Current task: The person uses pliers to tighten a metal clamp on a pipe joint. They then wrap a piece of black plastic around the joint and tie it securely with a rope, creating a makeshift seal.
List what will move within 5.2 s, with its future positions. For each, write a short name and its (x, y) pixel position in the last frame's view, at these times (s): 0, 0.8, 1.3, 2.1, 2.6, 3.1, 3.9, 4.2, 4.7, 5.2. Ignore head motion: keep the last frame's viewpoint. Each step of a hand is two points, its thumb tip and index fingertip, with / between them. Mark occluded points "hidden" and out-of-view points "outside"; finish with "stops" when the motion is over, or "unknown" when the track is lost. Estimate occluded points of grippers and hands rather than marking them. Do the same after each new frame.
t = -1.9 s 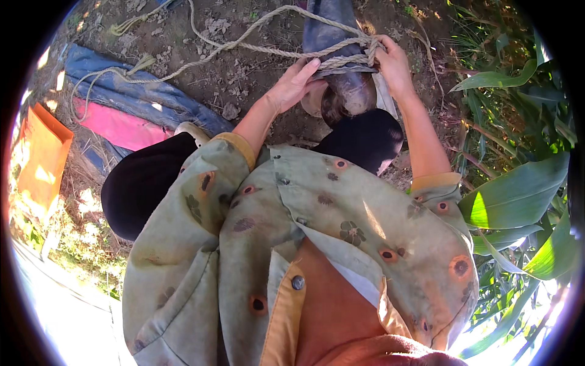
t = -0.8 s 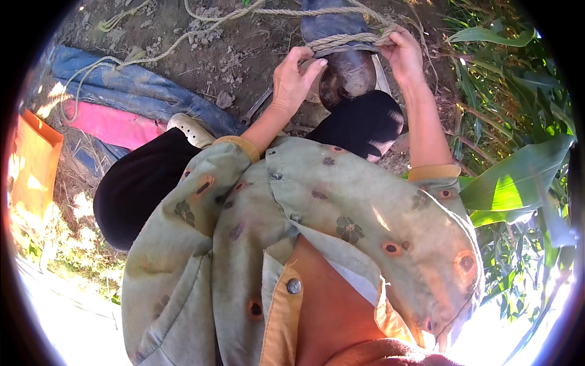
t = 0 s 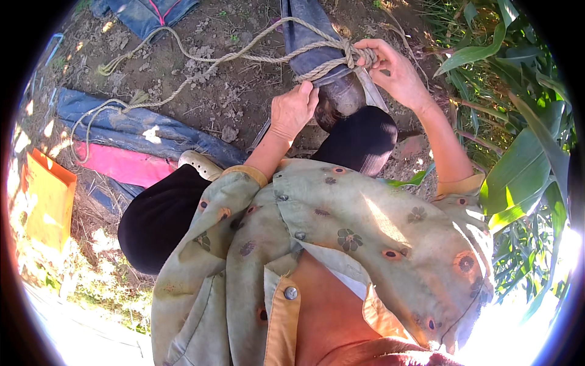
beige twisted rope: (340, 57) (347, 54) (352, 58) (242, 59) (352, 50) (353, 51) (349, 51) (344, 44) (347, 47) (353, 53)
large open-ended wrench: hidden (313, 151) (313, 151) (302, 154) (371, 94) (371, 75) (372, 66) (355, 64) (350, 57) (355, 68)
left hand: (317, 91)/(307, 93) (347, 60)/(343, 40) (339, 66)/(345, 44) (337, 59)/(343, 39) (343, 64)/(344, 43) (347, 66)/(344, 44) (351, 73)/(340, 46) (345, 64)/(335, 37) (334, 58)/(341, 42) (344, 64)/(339, 44)
right hand: (368, 69)/(358, 48) (355, 42)/(357, 41) (364, 49)/(360, 49) (315, 153)/(314, 147) (366, 119)/(371, 112) (379, 94)/(382, 84) (388, 77)/(387, 69) (364, 79)/(358, 83) (353, 55)/(341, 57) (367, 81)/(371, 59)

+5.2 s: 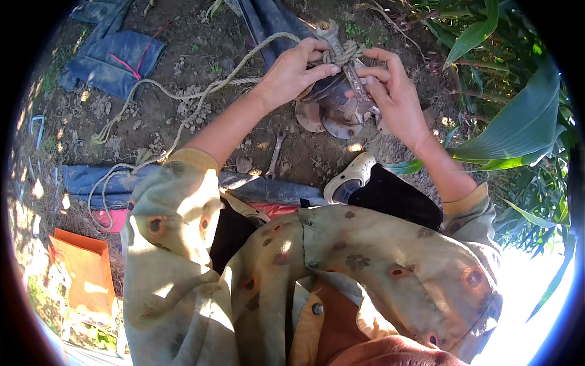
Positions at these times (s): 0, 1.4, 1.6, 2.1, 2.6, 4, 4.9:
beige twisted rope: (342, 55) (314, 65) (311, 64) (328, 69) (321, 68) (310, 79) (316, 81)
large open-ended wrench: (348, 70) (321, 92) (320, 88) (331, 85) (337, 74) (314, 76) (310, 70)
left hand: (336, 69)/(324, 48) (284, 52)/(300, 33) (287, 66)/(281, 56) (312, 65)/(291, 63) (312, 51)/(291, 60) (308, 101)/(301, 97) (295, 82)/(301, 84)
right hand: (366, 82)/(363, 57) (342, 67)/(316, 49) (337, 67)/(316, 44) (340, 88)/(316, 49) (348, 82)/(310, 45) (323, 88)/(330, 61) (321, 92)/(338, 65)

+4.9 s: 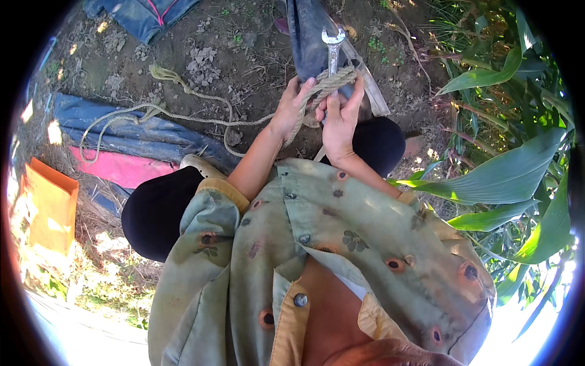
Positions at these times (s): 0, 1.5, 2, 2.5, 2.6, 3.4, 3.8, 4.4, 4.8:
beige twisted rope: (329, 82) (329, 87) (329, 87) (334, 88) (334, 84) (344, 70) (347, 71) stops
large open-ended wrench: (333, 73) (318, 87) (316, 87) (330, 80) (328, 76) (341, 67) (349, 69) (350, 76) (352, 76)
left hand: (310, 77)/(313, 80) (297, 73)/(309, 69) (296, 76)/(311, 75) (311, 71)/(310, 67) (313, 70)/(313, 68) (297, 64)/(316, 71) (292, 69)/(313, 73) (324, 94)/(311, 80) (319, 92)/(320, 74)
right hand: (332, 93)/(355, 75) (338, 97)/(336, 52) (335, 98)/(336, 56) (325, 60)/(310, 53) (331, 58)/(316, 53) (360, 88)/(364, 94) (348, 91)/(341, 105) (350, 90)/(337, 103) (351, 92)/(335, 102)

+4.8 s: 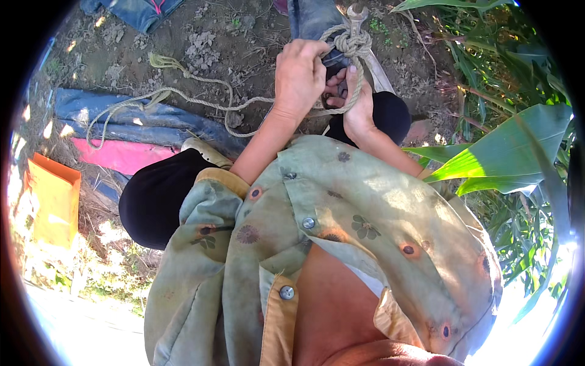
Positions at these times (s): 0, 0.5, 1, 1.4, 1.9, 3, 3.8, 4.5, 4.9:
large open-ended wrench: (353, 50) (348, 42) (351, 42) (350, 42) (353, 41) (353, 38) (356, 41) (353, 39) (367, 47)
left hand: (320, 66)/(319, 48) (353, 76)/(331, 72) (354, 75)/(352, 81) (353, 77)/(351, 84) (354, 78)/(353, 88) (355, 80)/(349, 85) (358, 75)/(355, 84) (331, 87)/(319, 73) (305, 60)/(294, 46)
right hand: (353, 66)/(337, 76) (339, 100)/(341, 83) (380, 77)/(379, 69) (363, 27)/(348, 17) (358, 21)/(348, 21) (341, 9)/(338, 17) (365, 34)/(348, 21) (359, 39)/(348, 21) (364, 57)/(367, 39)

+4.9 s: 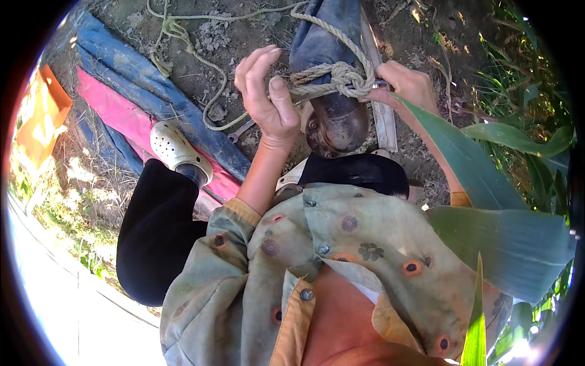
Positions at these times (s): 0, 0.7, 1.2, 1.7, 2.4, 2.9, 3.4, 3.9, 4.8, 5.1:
beige twisted rope: (346, 79) (333, 95) (326, 92) (336, 128) (317, 134) (317, 111) (300, 102) (288, 104) (296, 112) (292, 105)
large open-ended wrench: (373, 85) (375, 74) (378, 68) (355, 119) (304, 133) (317, 82) (306, 66) (304, 69) (299, 92) (298, 82)
left hand: (281, 76)/(277, 55) (312, 102)/(306, 82) (280, 96)/(277, 67) (252, 69)/(266, 62) outside/(327, 4) (343, 19)/(339, 16) (287, 23)/(303, 19) (153, 68)/(158, 61) (376, 20)/(375, 27) (392, 32)/(389, 34)
right hand: (366, 96)/(380, 77) (373, 92)/(356, 66) (379, 20)/(371, 30) (380, 156)/(379, 140) (302, 165)/(298, 160) (273, 151)/(279, 137) (273, 149)/(279, 136) (271, 147)/(279, 135) (257, 139)/(258, 133) (246, 116)/(245, 104)

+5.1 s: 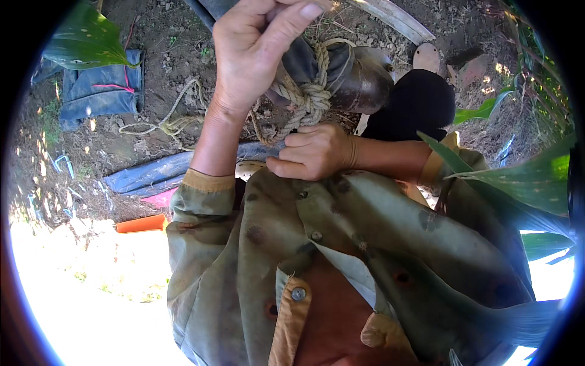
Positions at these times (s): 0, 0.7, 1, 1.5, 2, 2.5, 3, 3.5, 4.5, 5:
beige twisted rope: (309, 98) (316, 111) (301, 113) (303, 89) (312, 97) (296, 84) (293, 78) (296, 74) (309, 57) (312, 58)
large open-ended wrench: (292, 96) (293, 119) (273, 109) (295, 101) (292, 110) (307, 109) (308, 106) (308, 104) (330, 107) (326, 106)
left hand: (303, 2)/outside outside outside (281, 7)/outside (342, 10)/outside outside outside (205, 25)/(165, 10) (353, 107)/(302, 103) (342, 101)/(308, 114)
right hand: (283, 163)/(274, 162) (278, 160)/(276, 159) (280, 160)/(276, 157) (291, 157)/(283, 154) (278, 159)/(275, 157) (303, 100)/(300, 87) (281, 70)/(252, 22) (263, 78)/(246, 57) (240, 79)/(245, 60) (232, 69)/(241, 54)

